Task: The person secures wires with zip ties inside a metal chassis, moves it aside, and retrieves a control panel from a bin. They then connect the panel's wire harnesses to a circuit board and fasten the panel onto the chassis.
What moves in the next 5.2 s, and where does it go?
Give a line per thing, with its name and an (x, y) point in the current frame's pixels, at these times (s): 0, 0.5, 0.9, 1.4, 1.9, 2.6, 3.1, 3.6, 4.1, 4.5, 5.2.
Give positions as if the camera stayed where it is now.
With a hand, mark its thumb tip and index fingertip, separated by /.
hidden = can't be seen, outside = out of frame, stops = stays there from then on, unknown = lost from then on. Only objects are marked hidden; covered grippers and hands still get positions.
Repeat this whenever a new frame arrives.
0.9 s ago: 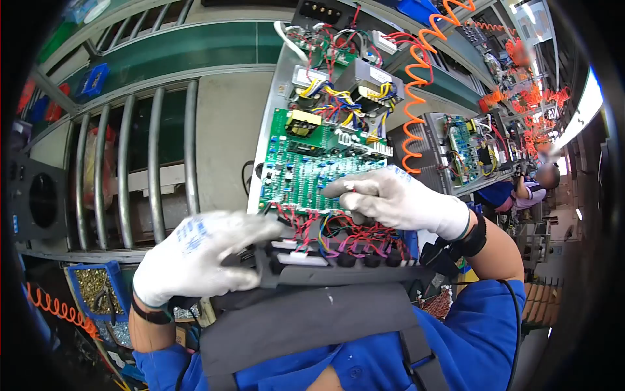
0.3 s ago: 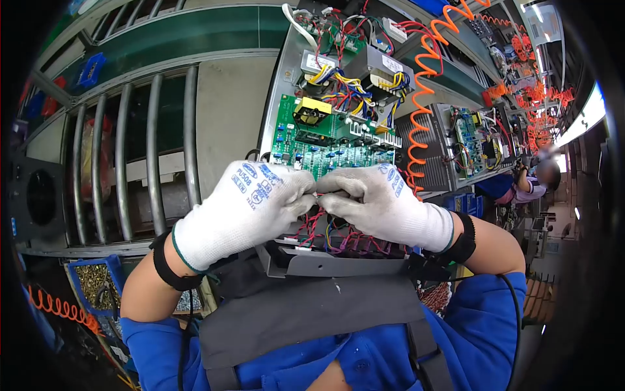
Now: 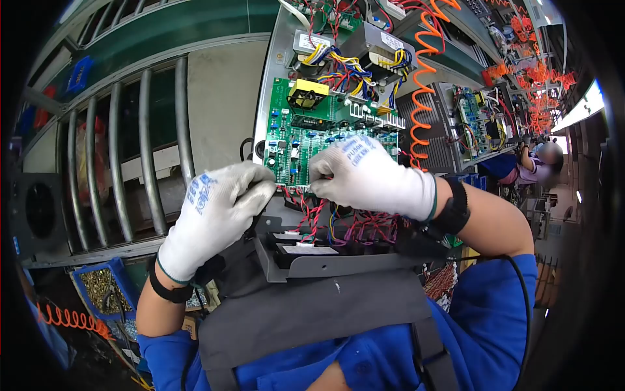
red and black twisted wire harness: (311, 200) (319, 207) (323, 211) (322, 204) (322, 204) hidden hidden hidden hidden hidden hidden
long red and black twisted wire harness: hidden hidden hidden hidden (404, 216) (371, 202) (437, 205) (437, 217) (445, 204) (456, 230) (361, 210)
black cable: (246, 149) (254, 211) (258, 211) stops
left hand: (266, 187)/(266, 180) (240, 204)/(245, 195) (247, 239)/(249, 225) (206, 109)/(206, 69) (474, 105)/outside (456, 272)/(459, 166) (423, 235)/(410, 219) (434, 242)/(417, 240) (461, 226)/(437, 223) (496, 189)/(503, 155) (237, 126)/(241, 107)
right hand: (320, 185)/(325, 183) (316, 188)/(326, 187) (317, 199)/(321, 190) (396, 147)/(387, 134) (417, 264)/(424, 223) (387, 220)/(386, 198) (470, 210)/(457, 204) (468, 214)/(463, 199) (502, 203)/(472, 173) (475, 197)/(491, 116) (349, 187)/(354, 180)

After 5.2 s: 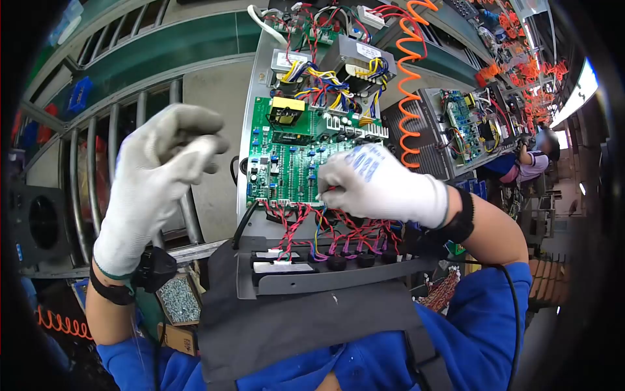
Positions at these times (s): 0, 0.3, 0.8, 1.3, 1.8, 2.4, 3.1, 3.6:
dark gray control panel: (334, 274) (334, 274) (334, 274) (334, 274) (337, 282) (333, 280) (321, 278) (312, 287)
long red and black twisted wire harness: (347, 220) (343, 233) (341, 233) (340, 233) (353, 209) (353, 209) hidden hidden
black cable: (244, 223) (244, 223) (244, 223) (244, 223) (244, 223) (244, 223) (233, 241) (225, 238)
left hand: (211, 141)/(216, 125) (182, 169)/(190, 160) (216, 206)/(221, 196) (232, 229)/(233, 227) (248, 255)/(260, 224) (244, 257)/(246, 247) (250, 283)/(241, 262) (227, 267)/(243, 231)
right hand: (330, 197)/(335, 190) (320, 205)/(323, 198) (324, 210)/(322, 202) (320, 207)/(316, 194) (411, 247)/(398, 235) (450, 219)/(416, 201) (211, 222)/(233, 209) (300, 75)/(289, 89)

